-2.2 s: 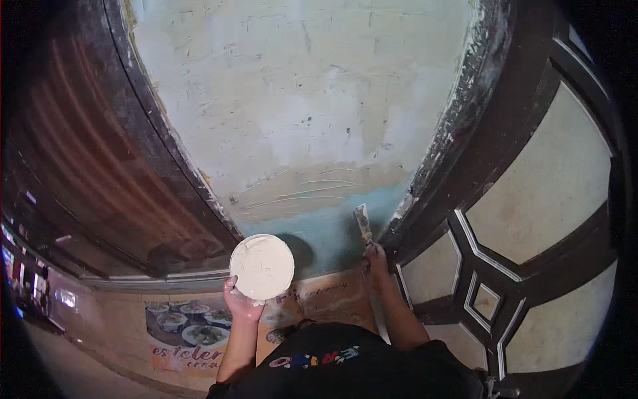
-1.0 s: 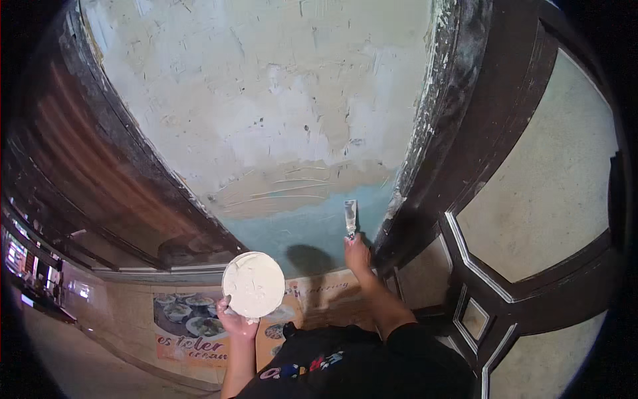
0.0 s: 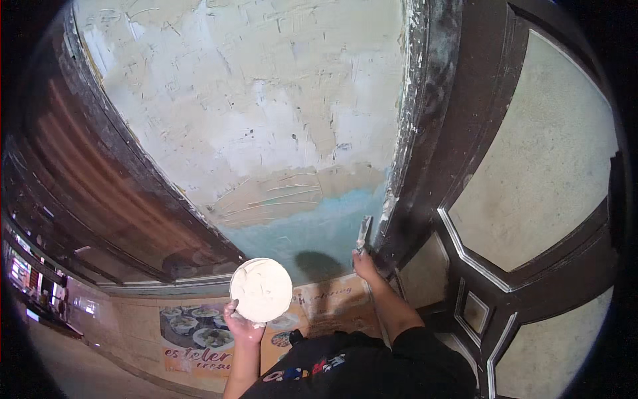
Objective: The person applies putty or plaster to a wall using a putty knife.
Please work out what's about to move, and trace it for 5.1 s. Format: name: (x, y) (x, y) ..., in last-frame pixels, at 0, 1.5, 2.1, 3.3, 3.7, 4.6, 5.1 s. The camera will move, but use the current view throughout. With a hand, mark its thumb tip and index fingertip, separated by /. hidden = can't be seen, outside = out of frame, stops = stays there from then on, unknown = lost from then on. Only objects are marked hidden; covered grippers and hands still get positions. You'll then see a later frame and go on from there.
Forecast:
round white tub of putty: (261, 289) (220, 282) (223, 288) (252, 285) (244, 293) (204, 300) (196, 301)
metal putty knife: (363, 237) (331, 227) (314, 196) (300, 249) (316, 250) (295, 196) (283, 194)
left hand: (232, 302)/(244, 281) (194, 289)/(208, 272) (196, 296)/(211, 278) (225, 298)/(237, 276) (221, 308)/(230, 287) (182, 312)/(191, 295) (174, 311)/(184, 294)
right hand: (353, 246)/(357, 244) (324, 238)/(334, 235) (313, 221)/(324, 218) (316, 263)/(317, 251) (326, 268)/(329, 259) (292, 217)/(302, 214) (280, 216)/(290, 212)

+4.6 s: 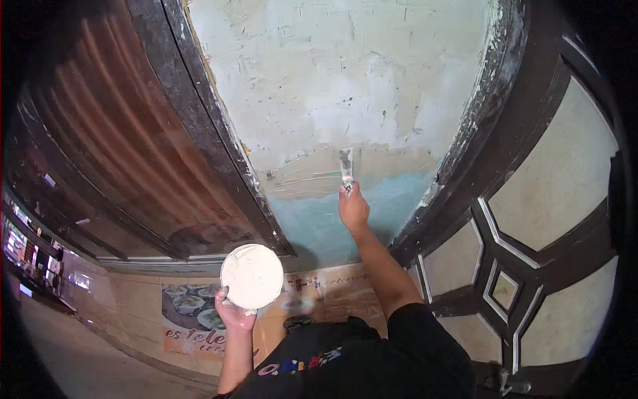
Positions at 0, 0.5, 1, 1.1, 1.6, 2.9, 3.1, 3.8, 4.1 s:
round white tub of putty: (251, 276) (239, 277) (238, 279) (240, 278) (240, 278) (230, 281) stops
metal putty knife: (347, 174) (338, 170) (330, 171) (333, 189) (325, 189) (307, 198) (307, 203) (299, 216) (291, 217)
left hand: (224, 290)/(234, 270) (212, 289)/(224, 270) (211, 289)/(223, 271) (212, 289)/(224, 271) (211, 287)/(224, 271) (202, 288)/(217, 272) stops
right hand: (343, 194)/(351, 193) (333, 192)/(342, 189) (327, 194)/(336, 189) (329, 208)/(338, 206) (321, 209)/(331, 205) (303, 216)/(313, 213) (305, 219)/(314, 217) (295, 231)/(304, 226) (294, 230)/(302, 228)

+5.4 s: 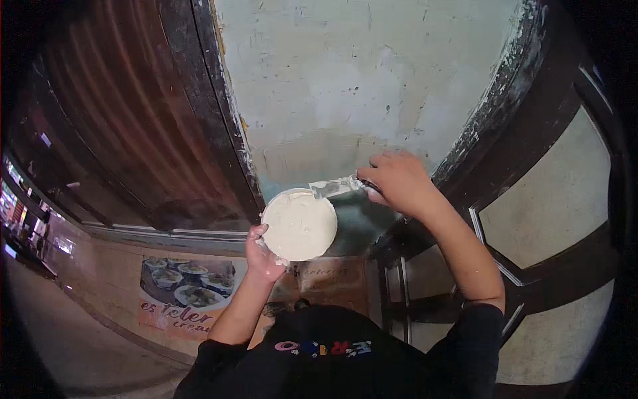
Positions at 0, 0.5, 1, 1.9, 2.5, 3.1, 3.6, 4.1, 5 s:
round white tub of putty: (298, 224) (308, 212) (305, 211) (305, 220) (302, 217) (312, 205) (315, 201) (310, 195) (267, 189)
metal putty knife: (345, 186) (341, 227) (348, 221) (341, 230) (347, 213) (342, 189) (348, 189) (349, 197) (298, 182)
left hand: (262, 227)/(283, 210) (279, 215)/(292, 198) (276, 221)/(289, 202) (272, 230)/(287, 210) (274, 225)/(289, 205) (282, 214)/(294, 193) (284, 209)/(299, 188) (277, 206)/(292, 184) (232, 194)/(251, 178)
right hand: (374, 192)/(368, 175) (366, 230)/(361, 216) (376, 217)/(379, 207) (364, 229)/(358, 214) (366, 211)/(366, 201) (357, 207)/(356, 192) (361, 201)/(358, 185) (369, 208)/(366, 190) (330, 194)/(327, 174)

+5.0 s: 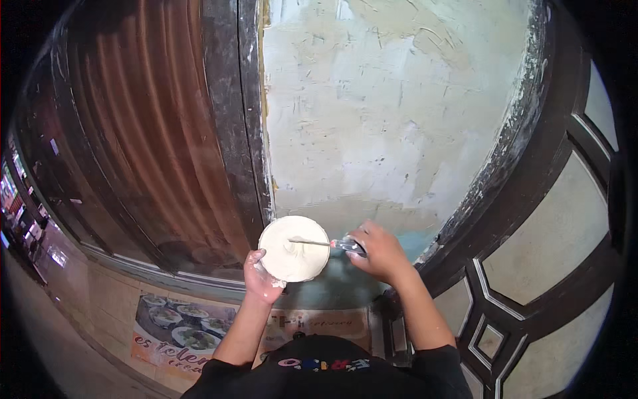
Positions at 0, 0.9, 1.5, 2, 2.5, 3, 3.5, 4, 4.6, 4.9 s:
round white tub of putty: (294, 248) (272, 256) (283, 268) (283, 272) (294, 273) (293, 277) (300, 274) (309, 277) (326, 270) (338, 267)
metal putty knife: (326, 243) (366, 234) (381, 181) (381, 190) (409, 207) (400, 193) (413, 216) (409, 224) (393, 259) (376, 256)
left hand: (261, 251)/(278, 236) (243, 262)/(258, 246) (253, 273)/(269, 257) (254, 276)/(267, 261) (264, 276)/(280, 262) (266, 280)/(278, 266) (274, 279)/(286, 263) (283, 280)/(298, 266) (299, 273)/(313, 258) (308, 269)/(322, 256)
right hand: (355, 256)/(352, 237) (367, 258)/(359, 249) (382, 214)/(390, 205) (388, 217)/(395, 209) (407, 228)/(408, 221) (405, 207)/(411, 209) (420, 228)/(424, 230) (417, 239)/(417, 238) (409, 261)/(412, 258) (400, 267)/(401, 254)

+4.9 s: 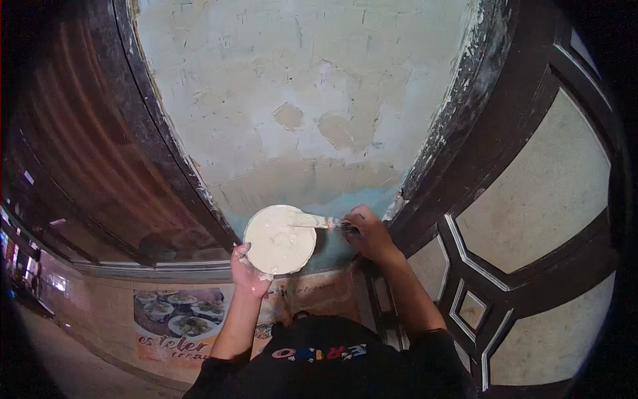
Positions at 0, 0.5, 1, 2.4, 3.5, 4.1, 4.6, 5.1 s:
round white tub of putty: (279, 239) (292, 245) (285, 257) (242, 239) (221, 237) (223, 244) (208, 251) (198, 261)
metal putty knife: (322, 222) (340, 224) (353, 230) (262, 257) (230, 235) (255, 234) (291, 254) (251, 222)
left hand: (245, 247)/(262, 229) (258, 252)/(276, 233) (254, 264)/(270, 245) (217, 242)/(230, 228) (193, 246)/(210, 231) (195, 251)/(211, 236) (182, 261)/(196, 244) (175, 272)/(187, 254)
right hand: (352, 232)/(351, 217) (365, 231)/(365, 218) (372, 226)/(371, 227) (284, 265)/(282, 250) (247, 245)/(248, 231) (276, 240)/(280, 236) (305, 250)/(307, 258) (266, 233)/(267, 231)

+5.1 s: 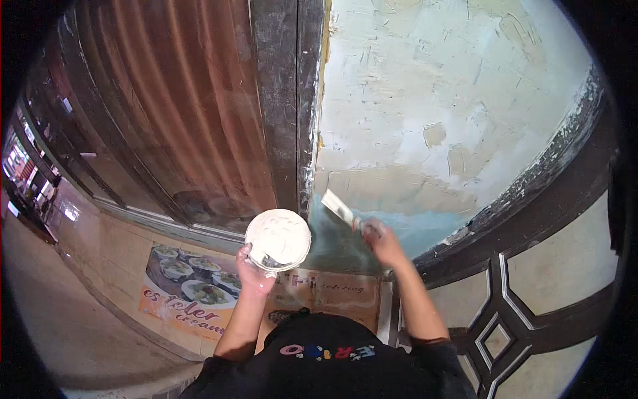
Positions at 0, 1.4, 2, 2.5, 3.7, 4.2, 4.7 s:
round white tub of putty: (277, 240) (277, 235) (282, 236) (283, 234) (307, 238) (312, 222) (332, 238)
metal putty knife: (348, 215) (382, 159) (378, 122) (408, 72) (382, 239) (350, 263) (388, 237)
left hand: (248, 246)/(264, 229) (246, 239)/(264, 225) (249, 239)/(268, 227) (250, 238)/(270, 224) (275, 233)/(297, 220) (284, 238)/(296, 219) (302, 250)/(317, 232)
right hand: (362, 231)/(361, 228) (399, 171)/(409, 167) (408, 149)/(406, 132) (441, 96)/(431, 85) (402, 241)/(396, 247) (379, 272)/(376, 270) (407, 248)/(412, 245)

